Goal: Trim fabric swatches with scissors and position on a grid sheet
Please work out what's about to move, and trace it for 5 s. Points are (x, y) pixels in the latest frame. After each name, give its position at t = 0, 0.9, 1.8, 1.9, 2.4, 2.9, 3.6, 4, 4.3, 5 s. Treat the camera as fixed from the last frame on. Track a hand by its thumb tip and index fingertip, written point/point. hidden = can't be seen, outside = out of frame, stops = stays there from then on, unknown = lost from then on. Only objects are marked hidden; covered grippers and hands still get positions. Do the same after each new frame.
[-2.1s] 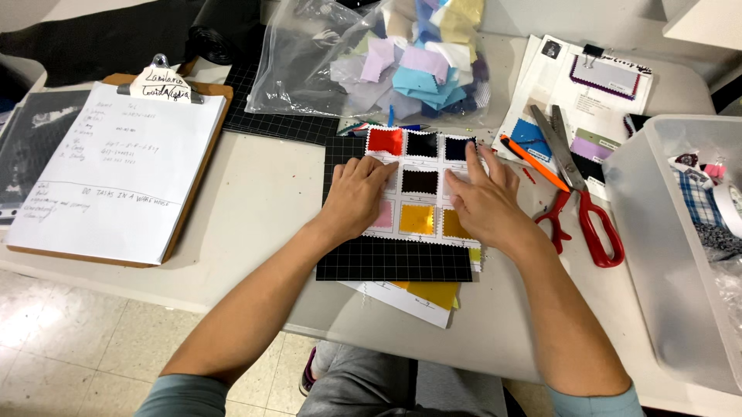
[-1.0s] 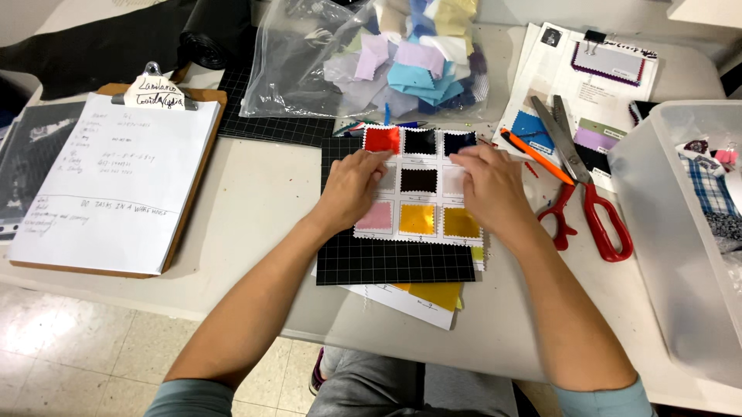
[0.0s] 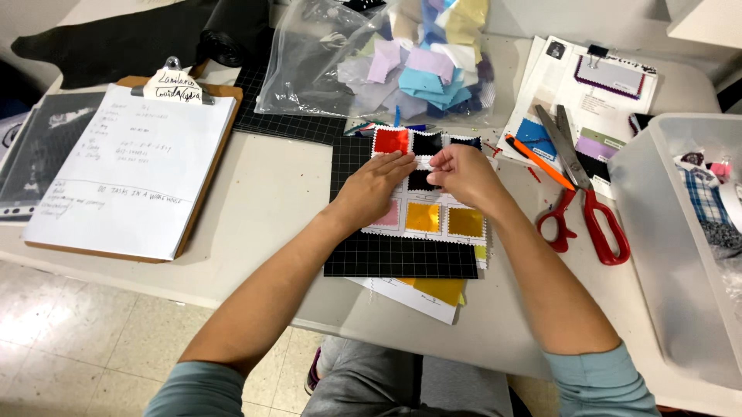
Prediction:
black fabric swatch: (422, 181) (422, 181) (422, 181) (422, 181) (429, 184) (434, 185) (436, 184) (440, 184) (455, 185) (515, 149)
left hand: (387, 185)/(417, 164) (413, 191)/(421, 181) (396, 188)/(418, 188) (388, 184)/(415, 181) (402, 185)/(407, 158) (404, 188)/(416, 161) (402, 187)/(415, 163) (400, 188)/(413, 164) (400, 188)/(412, 164) (516, 156)/(504, 152)
right hand: (434, 181)/(435, 166) (438, 179)/(441, 165) (476, 193)/(448, 195) (482, 178)/(461, 173) (423, 182)/(417, 166) (424, 183)/(429, 187) (442, 181)/(442, 192) (451, 183)/(451, 193) (474, 181)/(472, 187) (514, 151)/(533, 142)

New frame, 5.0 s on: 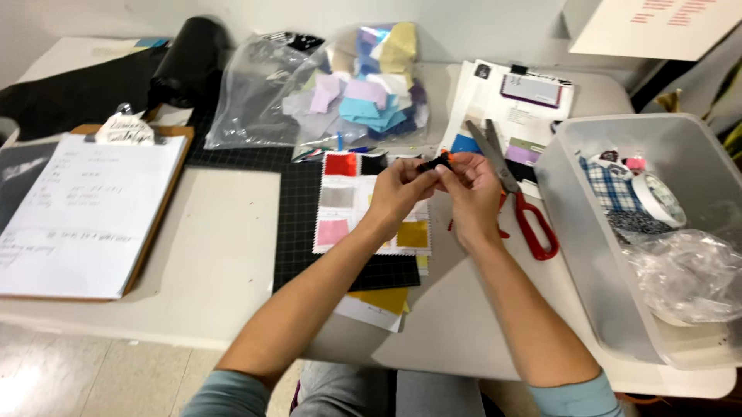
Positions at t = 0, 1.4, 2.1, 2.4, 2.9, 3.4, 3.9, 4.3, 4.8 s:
black fabric swatch: (435, 164) (438, 168) (439, 172) (441, 173) (432, 167) (422, 163) (400, 159) (395, 151) (390, 147)
red-handled pinking shears: (512, 189) (512, 189) (512, 189) (512, 189) (512, 189) (512, 189) (512, 189) (509, 186) (509, 159)
left hand: (438, 170)/(430, 168) (427, 169)/(423, 163) (446, 182)/(435, 165) (447, 186)/(435, 167) (442, 179)/(432, 170) (424, 168)/(422, 167) (409, 160)/(402, 154) (402, 157)/(397, 151) (387, 144)/(386, 145)
right hand: (437, 166)/(454, 157) (444, 172)/(451, 150) (445, 167)/(462, 146) (455, 161)/(469, 148) (462, 150)/(467, 149) (471, 161)/(486, 152) (490, 233)/(530, 217) (491, 226)/(529, 219) (489, 200)/(510, 200)

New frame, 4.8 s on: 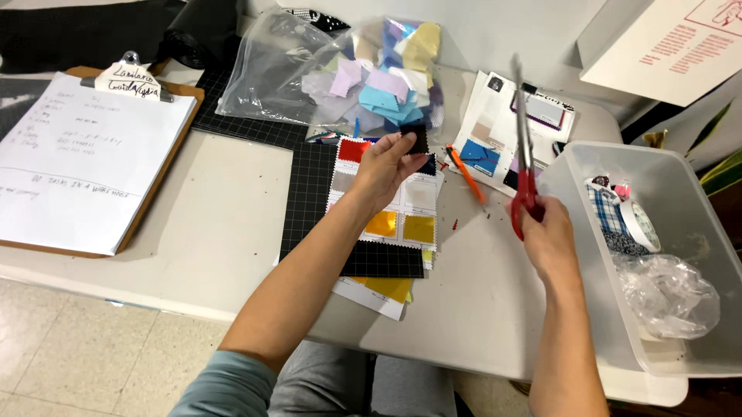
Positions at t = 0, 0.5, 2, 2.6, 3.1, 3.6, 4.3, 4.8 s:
black fabric swatch: (414, 139) (386, 104) (380, 97) (380, 98) (379, 99) (379, 98) (386, 113) (391, 161)
red-handled pinking shears: (525, 168) (439, 176) (416, 180) (414, 181) (413, 182) (422, 179) (511, 185) (512, 185)
left hand: (412, 136)/(409, 137) (381, 101)/(383, 111) (378, 98)/(382, 110) (377, 101)/(379, 112) (377, 103)/(380, 113) (377, 102)/(381, 111) (349, 100)/(382, 117) (386, 176)/(390, 169)
right hand: (507, 203)/(523, 206) (439, 220)/(432, 212) (414, 224)/(416, 223) (411, 218)/(414, 222) (408, 218)/(412, 224) (431, 213)/(428, 218) (503, 219)/(526, 214) (400, 172)/(418, 141)

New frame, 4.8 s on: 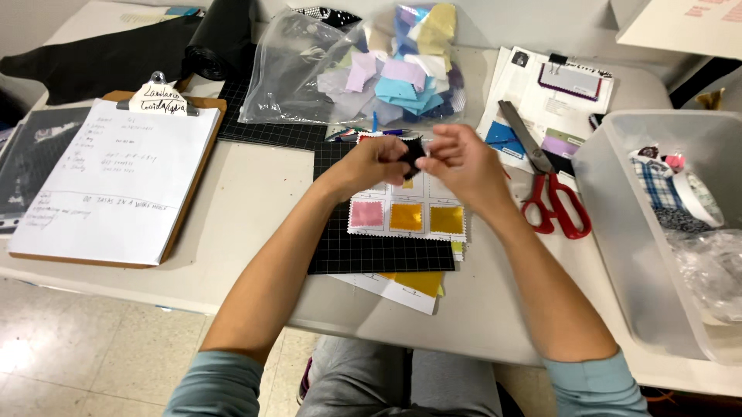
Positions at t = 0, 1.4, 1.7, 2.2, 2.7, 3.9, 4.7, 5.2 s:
black fabric swatch: (412, 155) (409, 182) stops
left hand: (407, 171)/(412, 163) (369, 177)/(380, 171) (368, 201)/(381, 186) (369, 203)/(380, 184) (404, 210)/(402, 180) (406, 215)/(401, 183) (387, 207)/(395, 191) (378, 208)/(392, 202)
right hand: (422, 166)/(438, 132) (422, 178)/(414, 167) (426, 175)/(419, 165) (419, 179)/(412, 165) (420, 179)/(414, 167) (401, 184)/(421, 166) (394, 213)/(410, 188) (415, 202)/(427, 194)

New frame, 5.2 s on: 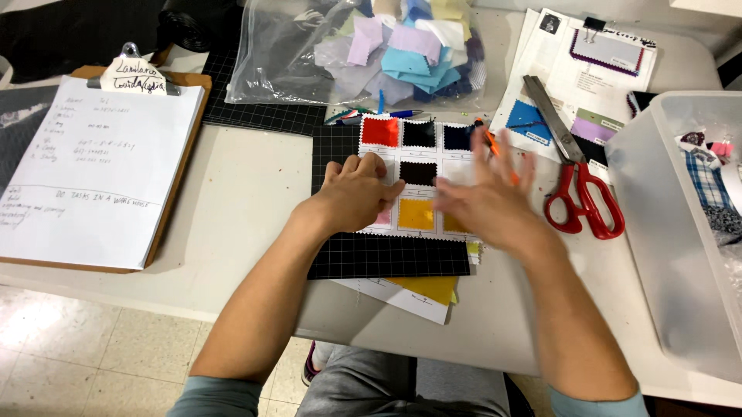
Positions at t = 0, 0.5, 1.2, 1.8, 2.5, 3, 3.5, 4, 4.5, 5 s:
black fabric swatch: (417, 174) (417, 174) (418, 172) (416, 173) (416, 173) (415, 176) (410, 176) (434, 179) (473, 147) (497, 134)
left hand: (382, 205)/(397, 196) (361, 173)/(376, 171) (352, 164)/(366, 153) (381, 165)/(400, 153) (421, 200)/(419, 146) (420, 201)/(415, 151) (419, 200)/(413, 151) (421, 200)/(414, 149) (472, 157)/(460, 141) (491, 153)/(478, 132)
right hand: (424, 200)/(438, 188) (469, 187)/(456, 153) (483, 166)/(472, 156) (457, 160)/(450, 155) (437, 170)/(434, 167) (427, 176)/(426, 152) (425, 177)/(435, 180) (448, 178)/(468, 171) (490, 144)/(506, 143) (515, 140)/(529, 124)

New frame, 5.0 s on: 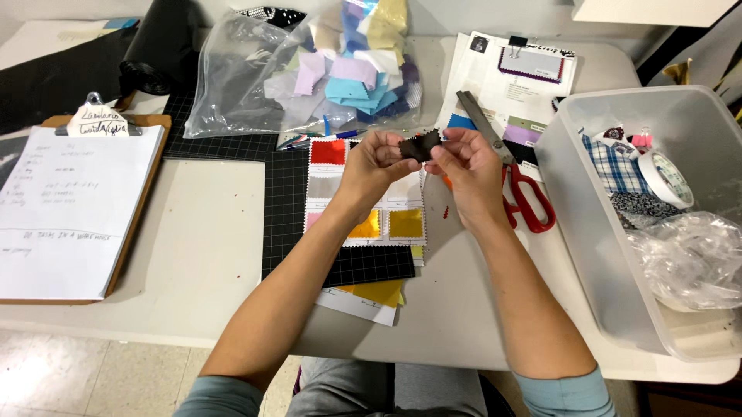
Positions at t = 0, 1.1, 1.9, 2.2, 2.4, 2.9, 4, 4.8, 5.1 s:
black fabric swatch: (421, 146) (422, 148) (402, 140) (400, 127) (416, 106) (432, 66) (422, 49) stops
red-handled pinking shears: (509, 161) (509, 161) (506, 159) (506, 160) (505, 157) (500, 119) (452, 136) stops
left hand: (418, 163)/(405, 145) (401, 146)/(401, 140) (398, 148)/(394, 123) (400, 135)/(390, 106) (418, 111)/(404, 81) (429, 57)/(417, 51) (417, 38)/(411, 36) stops
right hand: (435, 150)/(447, 134) (429, 147)/(442, 132) (491, 204)/(520, 186) (499, 202)/(523, 191) (500, 192)/(514, 200) (473, 158)/(479, 158) (446, 191)/(443, 184) (441, 188)/(443, 188) (437, 187)/(440, 186)

